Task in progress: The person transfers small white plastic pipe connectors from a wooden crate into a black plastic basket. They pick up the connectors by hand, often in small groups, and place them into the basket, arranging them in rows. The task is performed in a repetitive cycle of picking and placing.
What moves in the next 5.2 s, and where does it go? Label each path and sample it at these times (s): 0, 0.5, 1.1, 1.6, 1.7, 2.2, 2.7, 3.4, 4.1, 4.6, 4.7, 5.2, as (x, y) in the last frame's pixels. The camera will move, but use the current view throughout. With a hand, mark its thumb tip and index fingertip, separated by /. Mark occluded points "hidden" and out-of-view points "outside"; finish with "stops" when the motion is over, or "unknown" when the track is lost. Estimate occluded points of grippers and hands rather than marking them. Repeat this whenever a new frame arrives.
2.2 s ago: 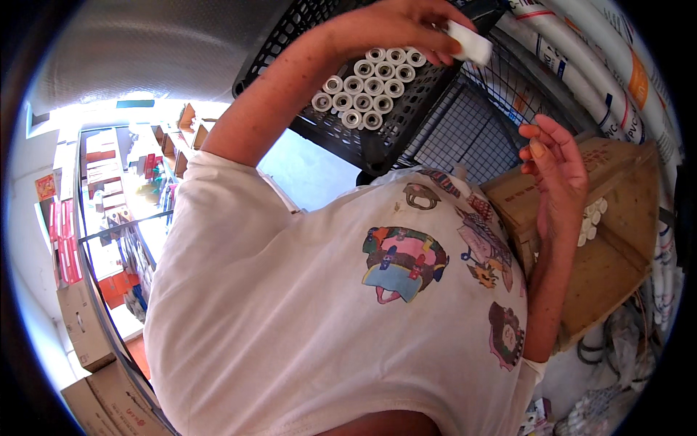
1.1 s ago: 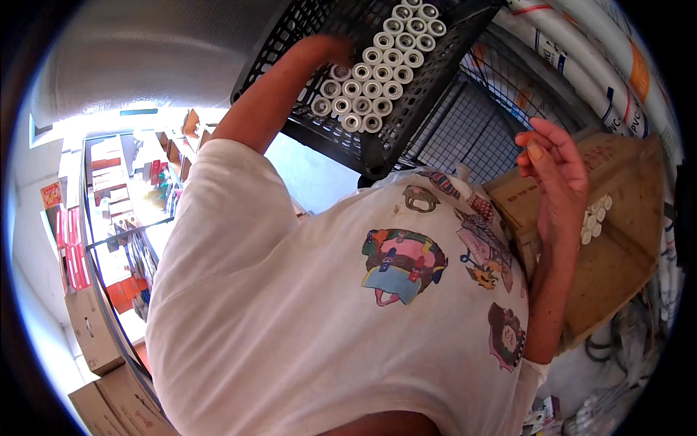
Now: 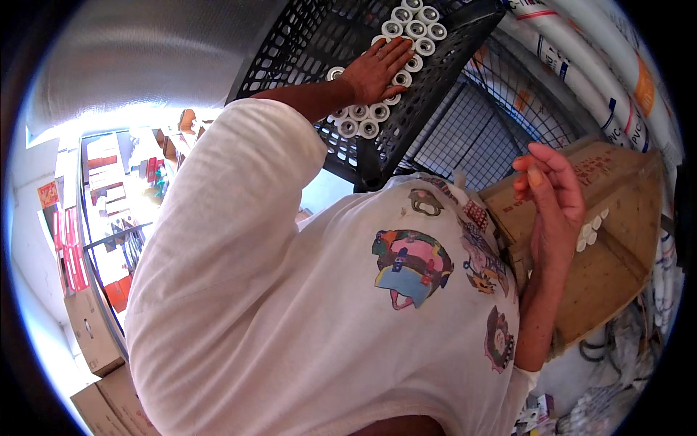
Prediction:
right hand: (538, 169)/(534, 146) (535, 167)/(532, 144) (527, 188)/(527, 163) (522, 191)/(522, 166) (522, 190)/(522, 166) (517, 189)/(516, 167) (577, 190)/(574, 163) (562, 268)/(568, 253) (555, 269)/(559, 254) (559, 264)/(564, 249) stops

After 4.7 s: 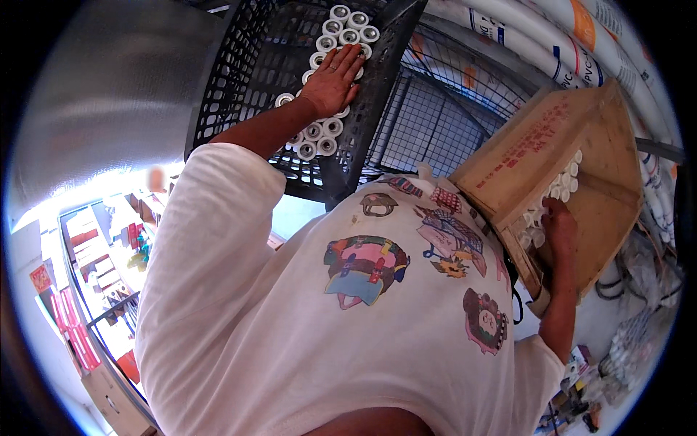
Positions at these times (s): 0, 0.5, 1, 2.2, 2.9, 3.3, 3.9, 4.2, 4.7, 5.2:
white pipe connector: hidden hidden hidden (487, 91) (475, 91) (472, 86) (302, 48) (293, 80) stops
white pipe connector: hidden hidden hidden (512, 62) (500, 62) (506, 59) (501, 64) (502, 64) (497, 65) (494, 81)
white pipe connector: hidden hidden hidden (526, 99) (511, 94) (512, 90) (522, 90) (524, 91) (514, 94) (486, 106)
right hand: (548, 220)/(549, 204) (547, 219)/(547, 205) (554, 215)/(558, 201) (540, 120)/(539, 93) (523, 107)/(519, 88) (525, 105)/(520, 86) (532, 108)/(526, 88) (534, 109)/(527, 87) (528, 113)/(521, 89) (508, 110)/(500, 91)

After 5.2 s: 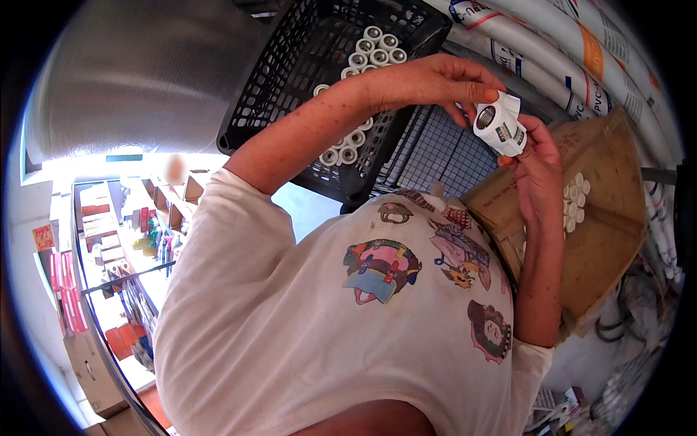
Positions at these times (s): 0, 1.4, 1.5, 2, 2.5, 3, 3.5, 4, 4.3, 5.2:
white pipe connector: (505, 104) (331, 78) stops
white pipe connector: (499, 129) (510, 123) (510, 123) (505, 126) (420, 45) (340, 58) stops
left hand: (493, 96)/(504, 96) (346, 69)/(343, 55) (362, 55)/(356, 41) (494, 128)/(512, 112) (413, 46)/(421, 33) (343, 63)/(339, 50) (345, 53)/(342, 39) (420, 69)/(429, 48) (428, 77)/(435, 55) (427, 77)/(436, 55)
right hand: (518, 133)/(513, 116) (524, 134)/(521, 111) (522, 134)/(518, 110) (515, 128)/(514, 106) (508, 129)/(509, 107) (509, 129)/(506, 109) (510, 131)/(506, 112) (578, 206)/(581, 178) (576, 309)/(592, 296) (559, 311)/(568, 305)

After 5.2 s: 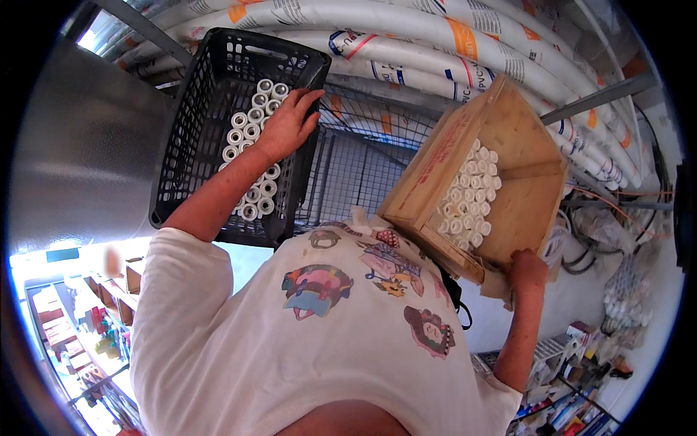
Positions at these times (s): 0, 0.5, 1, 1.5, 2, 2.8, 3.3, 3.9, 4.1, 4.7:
beige cloth rag: (499, 281) (503, 273) (465, 287) (406, 351) (391, 335) (560, 270) (553, 273) (504, 268) (499, 271) (505, 279)
right hand: (511, 269)/(517, 261) (529, 258)/(532, 255) (527, 361)/(515, 332) outside (539, 427)/(490, 433) (614, 323)/(606, 294) (567, 285)/(567, 279) (501, 296)/(501, 290) (510, 286)/(517, 274) (543, 290)/(544, 286)

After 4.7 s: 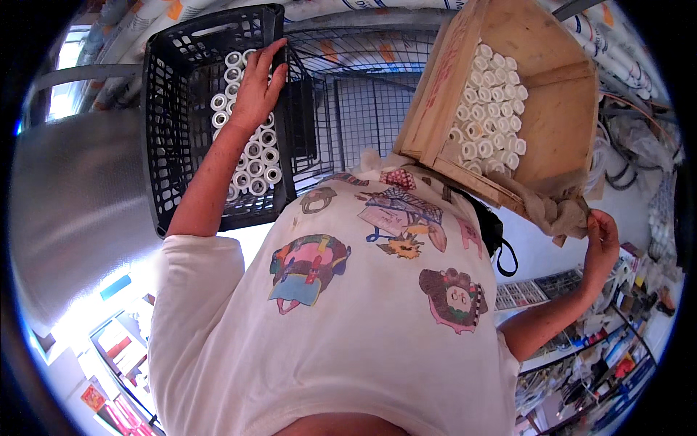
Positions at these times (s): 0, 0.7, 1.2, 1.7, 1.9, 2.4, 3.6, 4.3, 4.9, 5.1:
beige cloth rag: (550, 211) (546, 205) (506, 186) (506, 186) (506, 186) (506, 186) hidden hidden hidden hidden
right hand: (594, 219)/(595, 213) (581, 196)/(584, 184) (497, 149)/(486, 134) (487, 152)/(468, 138) (488, 152)/(468, 139) (487, 153)/(470, 140) (479, 145)/(471, 135) (486, 137)/(478, 129) (490, 135)/(480, 123) (492, 129)/(481, 119)

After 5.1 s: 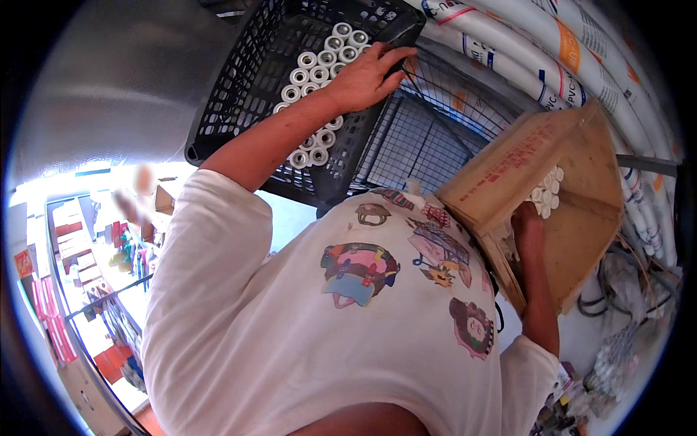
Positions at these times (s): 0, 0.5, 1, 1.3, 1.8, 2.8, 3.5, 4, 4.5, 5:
white pipe connector: hidden hidden (595, 158) (562, 136) (535, 140) (549, 92) (314, 33) (318, 45) (314, 46) (306, 47)
bunch of three white pipe connectors: hidden (541, 198) (597, 183) (567, 165) (533, 163) (530, 167) (533, 165) (534, 168) (535, 163) (535, 157)
left hand: (401, 76)/(413, 51) (399, 73)/(412, 50) (401, 75)/(414, 50) (414, 70)/(422, 44) (540, 162)/(566, 123) (534, 93)/(528, 71) (316, 37)/(309, 22) (320, 45)/(323, 33) (371, 11)/outside (518, 188)/(518, 139)
right hand: (520, 220)/(516, 207) (545, 204)/(547, 194) (594, 208)/(601, 184) (570, 184)/(572, 158) (543, 175)/(547, 147) (544, 179)/(551, 153) (546, 177)/(551, 150) (546, 181)/(553, 152) (551, 182)/(554, 151) (550, 173)/(555, 149)

